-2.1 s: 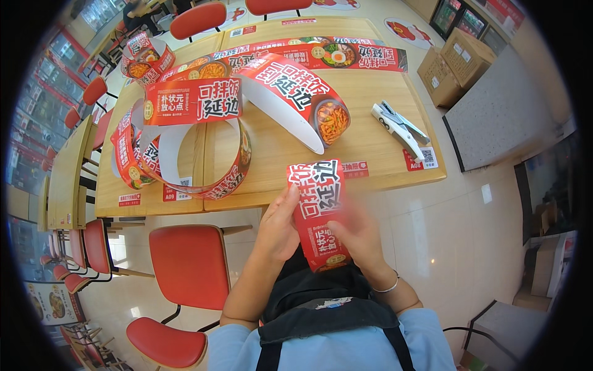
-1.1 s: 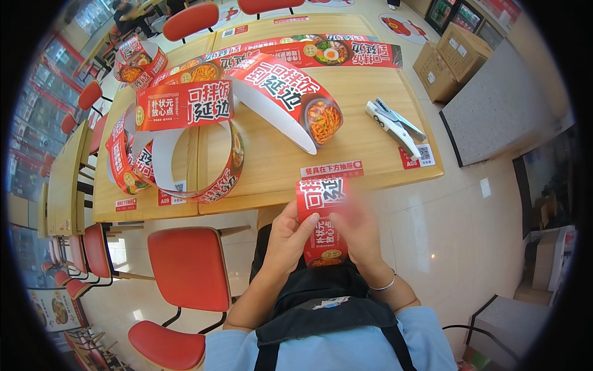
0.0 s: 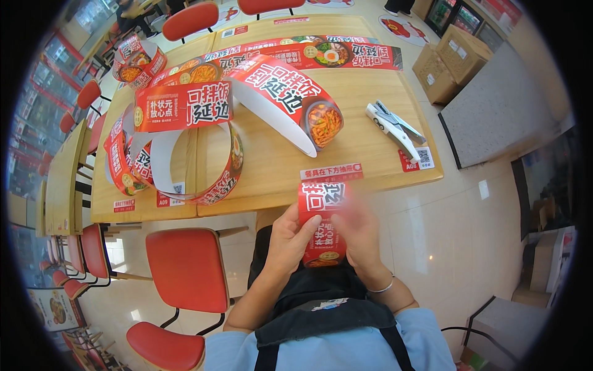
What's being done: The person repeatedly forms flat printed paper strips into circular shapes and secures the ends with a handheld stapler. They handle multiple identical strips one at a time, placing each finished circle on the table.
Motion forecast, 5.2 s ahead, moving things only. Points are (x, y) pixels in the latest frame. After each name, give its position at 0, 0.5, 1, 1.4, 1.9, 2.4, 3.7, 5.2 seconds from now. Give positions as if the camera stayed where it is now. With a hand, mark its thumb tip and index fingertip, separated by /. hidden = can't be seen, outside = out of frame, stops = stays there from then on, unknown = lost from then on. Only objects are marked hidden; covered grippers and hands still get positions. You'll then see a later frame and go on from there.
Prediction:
red printed paper strip: (322, 223) (323, 222) (305, 227) (300, 238) (297, 235) (298, 235) (299, 229) (291, 225)
white handheld stapler: (395, 128) (395, 128) (393, 122) (357, 233) (336, 248) (333, 248) (326, 244) (335, 230)
left hand: (319, 217)/(320, 198) (317, 216)/(321, 206) (297, 213)/(301, 206) (295, 221)/(299, 213) (296, 233)/(296, 226) (295, 233)/(297, 228) (297, 236)/(296, 226) (292, 225)/(284, 216)
right hand: (335, 214)/(337, 202) (332, 219)/(336, 204) (397, 143)/(407, 122) (357, 261)/(352, 240) (351, 261)/(344, 234) (349, 258)/(342, 229) (341, 250)/(339, 229) (355, 230)/(345, 210)

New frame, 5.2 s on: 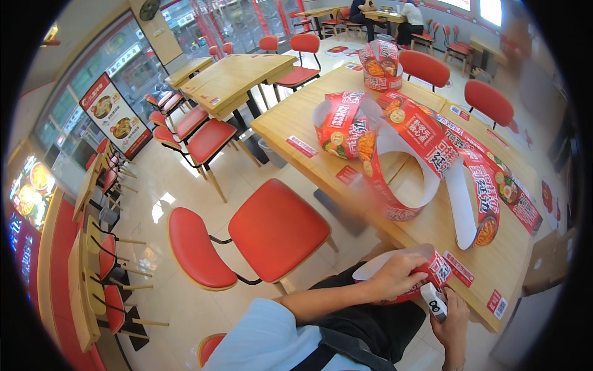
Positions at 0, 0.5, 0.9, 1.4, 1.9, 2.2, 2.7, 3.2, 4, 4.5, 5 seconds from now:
red printed paper strip: (422, 274) (336, 83) (345, 71) (369, 94) (358, 93) stops
white handheld stapler: (434, 301) (507, 271) stops
red printed paper strip: (474, 153) (474, 153) (474, 153) (469, 145) (503, 97) (463, 114) (358, 297) (424, 271) (454, 281) (447, 265) (457, 263)
left hand: (423, 274)/(424, 265) (353, 54)/(352, 38) (350, 63)/(354, 59) (359, 93)/(367, 74) (480, 113)/(502, 129) (412, 42)/(435, 47) (408, 163)/(398, 180) (416, 230)/(405, 241) (420, 294)/(425, 274) (435, 225)/(446, 232) (448, 253)/(457, 239)
right hand: (434, 315)/(445, 295) (498, 283)/(511, 280) (520, 215)/(530, 205) (487, 174)/(491, 168) (536, 231)/(547, 212) (472, 342)/(474, 326) (493, 313)/(504, 312) (428, 315)/(415, 311) (460, 278)/(458, 268) (437, 297)/(448, 293) (446, 282)/(453, 285)

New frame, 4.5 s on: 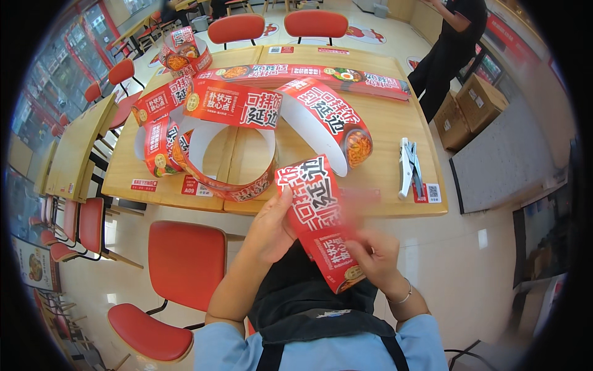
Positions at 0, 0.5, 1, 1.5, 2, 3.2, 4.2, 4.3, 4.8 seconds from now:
red printed paper strip: (320, 223) (329, 215) (333, 215) (336, 210) (335, 211) (334, 212) (340, 217) (344, 219) (323, 220)
left hand: (285, 186)/(308, 181) (319, 204)/(323, 181) (330, 211)/(329, 176) (329, 206)/(327, 180) (329, 204)/(328, 178) (331, 206)/(331, 183) (331, 208)/(332, 193) (335, 211)/(337, 198) (328, 203)/(330, 195)
right hand: (347, 241)/(356, 231) (345, 224)/(355, 222) (346, 212)/(350, 210) (348, 205)/(348, 204) (345, 203)/(347, 195) (348, 204)/(355, 199) (349, 204)/(353, 201) (346, 207)/(351, 203) (408, 183)/(421, 165)

